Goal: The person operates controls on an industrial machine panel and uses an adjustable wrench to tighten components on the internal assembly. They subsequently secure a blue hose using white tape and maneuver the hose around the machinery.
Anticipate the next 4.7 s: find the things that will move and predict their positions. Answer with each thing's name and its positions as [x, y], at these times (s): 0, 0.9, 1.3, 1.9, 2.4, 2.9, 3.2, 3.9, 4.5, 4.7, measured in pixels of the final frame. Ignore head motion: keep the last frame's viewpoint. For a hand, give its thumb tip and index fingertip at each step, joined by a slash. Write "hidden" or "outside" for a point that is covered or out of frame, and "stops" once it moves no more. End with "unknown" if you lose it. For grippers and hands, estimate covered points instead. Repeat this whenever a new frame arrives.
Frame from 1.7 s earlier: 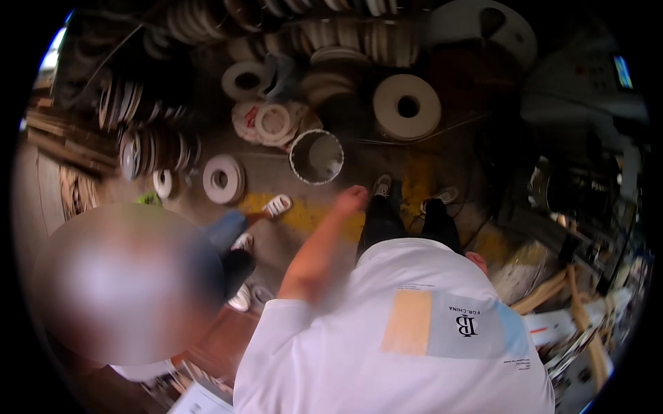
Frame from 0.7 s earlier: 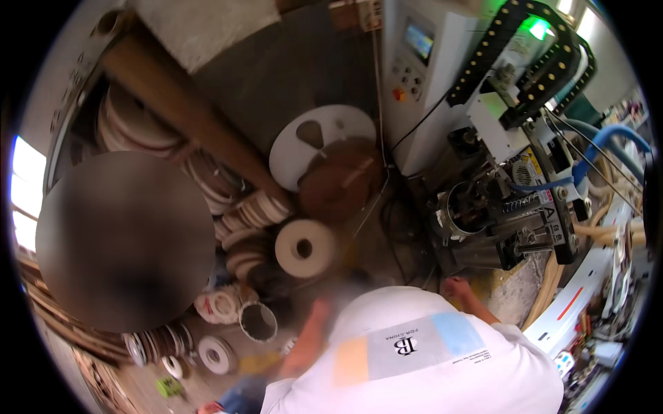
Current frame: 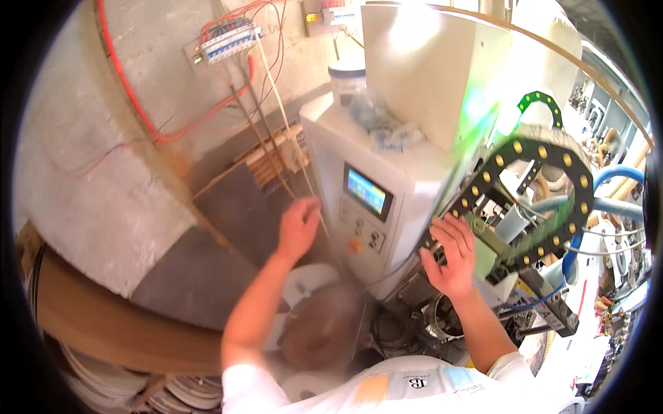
left hand: [316, 209]/[316, 201] [343, 30]/[348, 26] [346, 26]/[347, 27] [360, 251]/[358, 250] [367, 247]/[364, 249] [372, 246]/[372, 248] [370, 238]/[368, 238] [383, 284]/[378, 290] [417, 359]/[416, 357] [423, 357]/[421, 355]
right hand: [427, 250]/[434, 231] [396, 217]/[401, 208] [398, 221]/[406, 203] [412, 218]/[416, 198] [461, 367]/[470, 360] [432, 403]/[435, 402] [434, 400]/[435, 399] [421, 397]/[422, 399] outside outside

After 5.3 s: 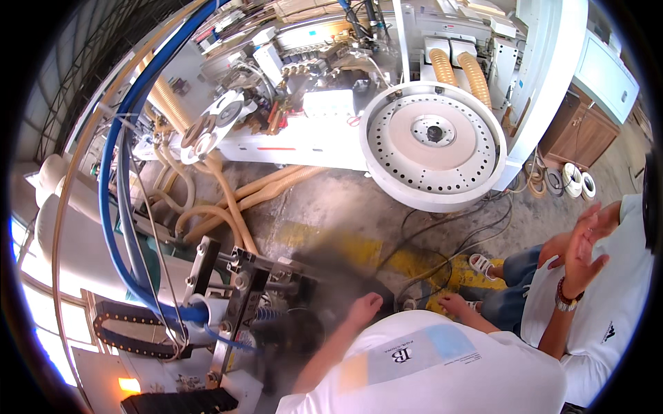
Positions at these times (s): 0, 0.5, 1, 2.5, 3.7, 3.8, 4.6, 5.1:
left hand: [381, 301]/[379, 299] [361, 245]/[361, 243] [319, 241]/[316, 241] [306, 168]/[308, 171] [255, 153]/[255, 158] [255, 153]/[255, 158] [245, 157]/[246, 162] [277, 136]/[279, 138]
right hand: [437, 301]/[438, 302] [421, 269]/[423, 272] [365, 195]/[364, 201] [341, 192]/[342, 197] [290, 204]/[290, 211] [291, 204]/[290, 211] [305, 148]/[303, 154] [326, 156]/[324, 160]

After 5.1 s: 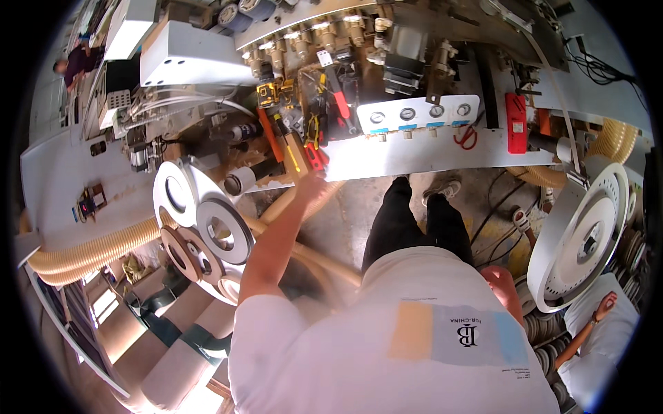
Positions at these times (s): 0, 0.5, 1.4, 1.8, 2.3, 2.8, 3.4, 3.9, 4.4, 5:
red-handled adjustable wrench: [314, 148] [320, 146] [358, 165] [490, 183] [554, 84] [536, 35] [539, 34] [537, 32] [535, 32] [542, 32]
left hand: [321, 178]/[324, 176] [325, 163]/[312, 163] [366, 202]/[357, 200] [448, 209]/[446, 188] [429, 43]/[427, 19] [425, 45]/[425, 26] [424, 48]/[424, 30] stops
right hand: [484, 274]/[480, 277] [482, 282]/[483, 281] [421, 187]/[415, 175] [496, 142]/[480, 149] [551, 25]/[540, 47] outside/[522, 8] outside/[520, 8] outside/[519, 6] outside/[520, 5] outside/[527, 3]

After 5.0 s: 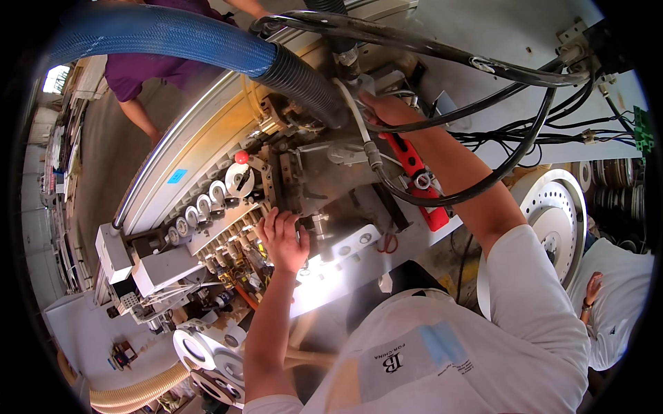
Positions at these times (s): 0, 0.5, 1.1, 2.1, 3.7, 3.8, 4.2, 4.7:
red-handled adjustable wrench: [394, 138] [397, 137] [410, 104] [412, 100] [407, 108] [409, 106] [387, 144] [353, 157]
right hand: [362, 92]/[370, 115] [361, 90]/[371, 114] [370, 87]/[391, 102] [377, 84]/[390, 98] [376, 89]/[384, 104] [377, 88]/[386, 103] [370, 106]/[372, 125] [344, 114]/[343, 124]

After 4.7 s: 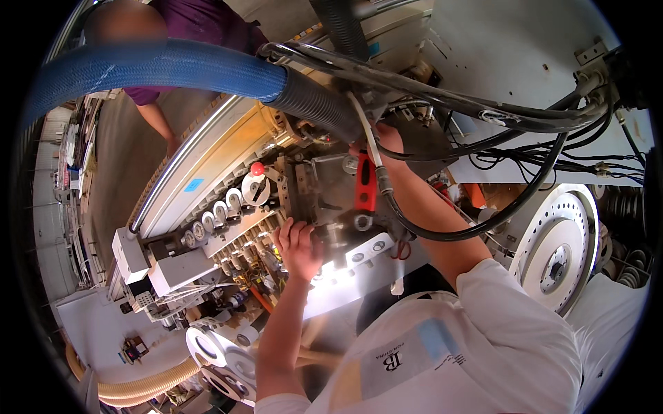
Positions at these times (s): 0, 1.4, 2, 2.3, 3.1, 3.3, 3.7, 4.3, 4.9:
red-handled adjustable wrench: [368, 168] [419, 130] [428, 107] [433, 127] [376, 165] [383, 160] [433, 114] [438, 146] [372, 163]
right hand: [359, 124]/[358, 133] [395, 109]/[395, 119] [394, 92]/[407, 108] [403, 104]/[416, 122] [368, 122]/[365, 126] [368, 119]/[366, 124] [396, 95]/[402, 105] [411, 117]/[415, 133] [364, 123]/[366, 128]

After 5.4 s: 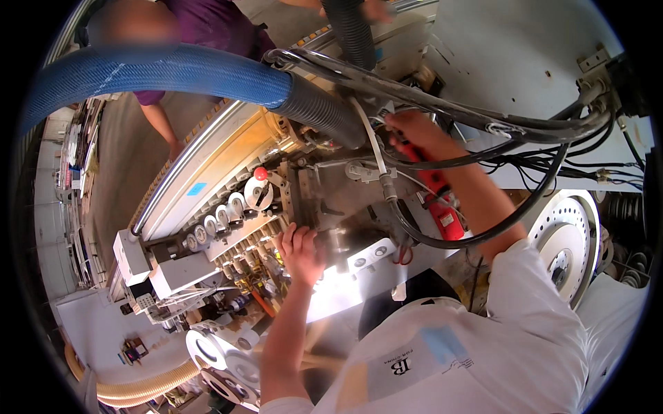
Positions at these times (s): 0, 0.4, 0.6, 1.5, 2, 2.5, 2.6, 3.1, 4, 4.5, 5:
red-handled adjustable wrench: [411, 151] [431, 127] [425, 147] [368, 169] [419, 110] [419, 171] [405, 172] [380, 172] [414, 175] [373, 167] [429, 115]
right hand: [389, 115]/[388, 129] [417, 103]/[412, 116] [401, 119]/[403, 133] [361, 130]/[357, 134] [402, 106]/[407, 119] [398, 130]/[398, 146] [388, 131]/[388, 145] [373, 127]/[372, 135] [397, 133]/[400, 149] [368, 131]/[369, 136] [401, 101]/[408, 112]

